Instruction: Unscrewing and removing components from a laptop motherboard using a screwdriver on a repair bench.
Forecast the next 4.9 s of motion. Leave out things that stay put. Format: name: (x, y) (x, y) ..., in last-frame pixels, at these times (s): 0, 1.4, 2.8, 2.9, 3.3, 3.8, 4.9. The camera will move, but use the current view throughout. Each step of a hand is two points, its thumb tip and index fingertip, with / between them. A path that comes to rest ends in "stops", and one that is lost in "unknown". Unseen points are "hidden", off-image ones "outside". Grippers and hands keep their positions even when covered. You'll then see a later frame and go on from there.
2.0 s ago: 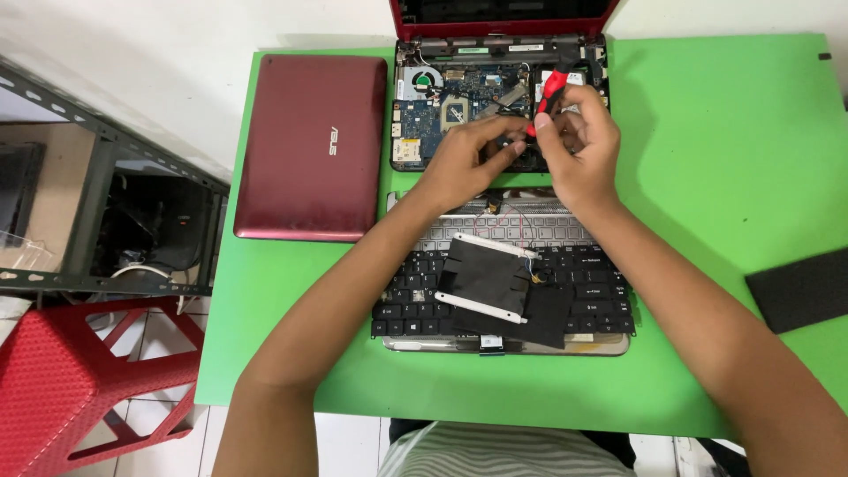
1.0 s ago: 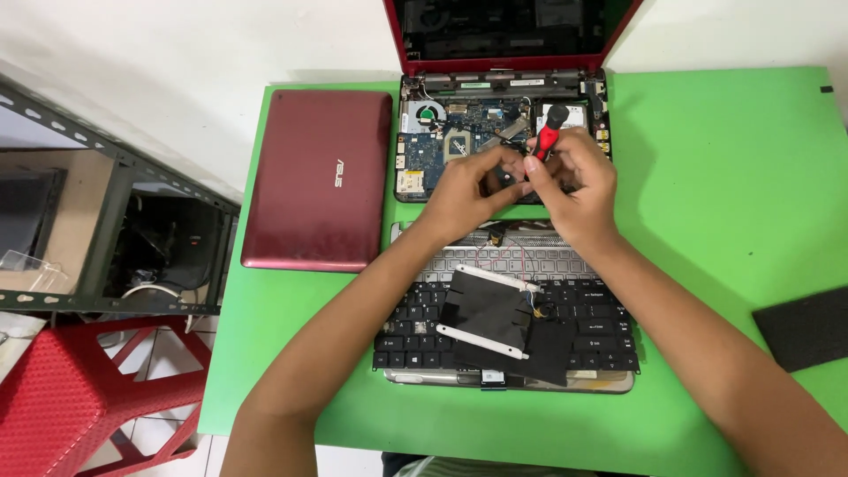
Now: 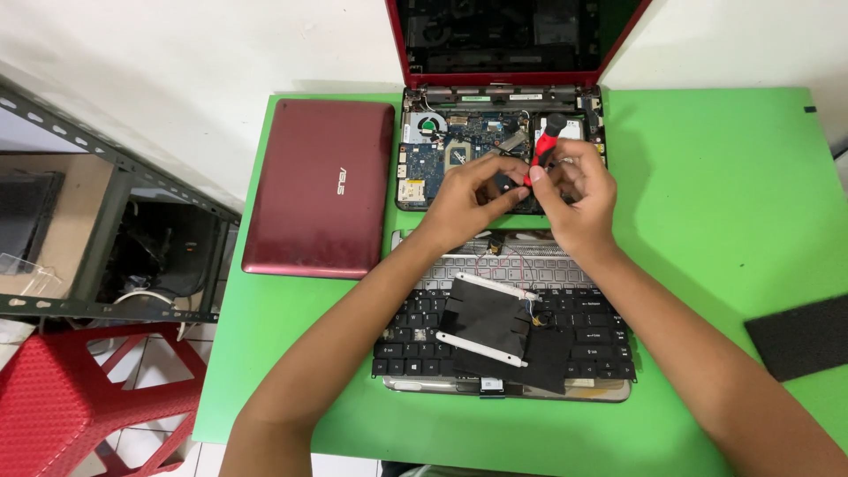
red and black screwdriver: (539, 159) (596, 136) (605, 135) (601, 137) (563, 138) (474, 156) (456, 166)
left hand: (524, 194)/(528, 174) (501, 183)/(513, 161) (474, 162)/(488, 145) (468, 162)/(486, 138) (452, 172)/(465, 155) (424, 198)/(433, 186) (446, 188)/(450, 167)
right hand: (538, 169)/(547, 153) (600, 142)/(600, 136) (611, 139)/(610, 137) (608, 139)/(608, 138) (565, 143)/(565, 134) (476, 163)/(476, 148) (461, 175)/(456, 158)

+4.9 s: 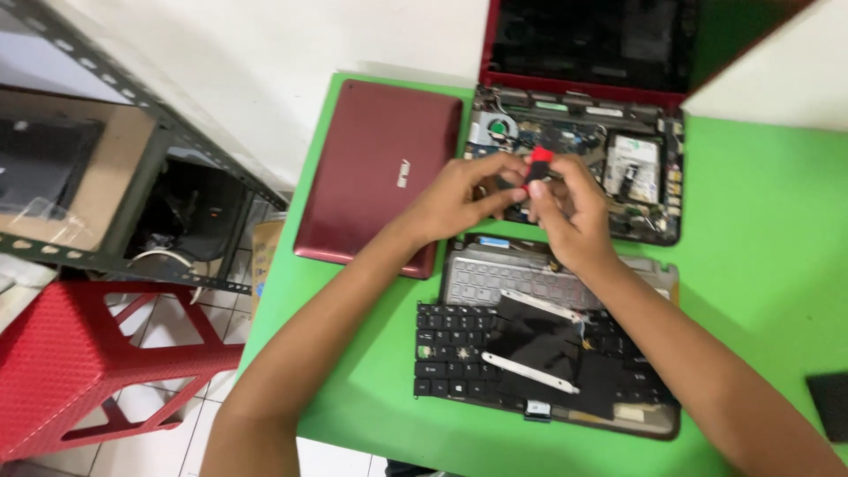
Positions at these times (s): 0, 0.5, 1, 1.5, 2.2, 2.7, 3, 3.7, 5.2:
right hand: (539, 184)/(536, 165) (529, 186)/(532, 170) (526, 190)/(531, 173) (532, 184)/(532, 174) (528, 181)/(522, 170) (526, 186)/(521, 175) (530, 183)/(523, 179) (524, 188)/(524, 178) (529, 178)/(539, 167)

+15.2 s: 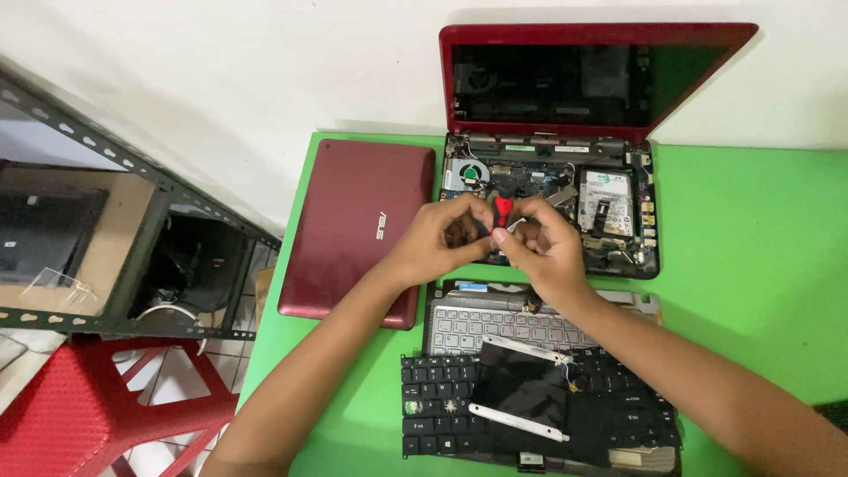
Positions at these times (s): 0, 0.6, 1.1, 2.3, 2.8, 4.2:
red and black screwdriver: (502, 216) (509, 209) (578, 164) (499, 172) stops
left hand: (493, 243)/(493, 223) (478, 211)/(479, 203) (448, 192)/(452, 183) (494, 208)/(489, 181) (491, 206)/(492, 179) (492, 211)/(485, 186)
right hand: (498, 234)/(502, 219) (507, 224)/(504, 214) (582, 166)/(575, 164) (496, 183)/(497, 175) (500, 184)/(500, 178) (497, 182)/(492, 177)

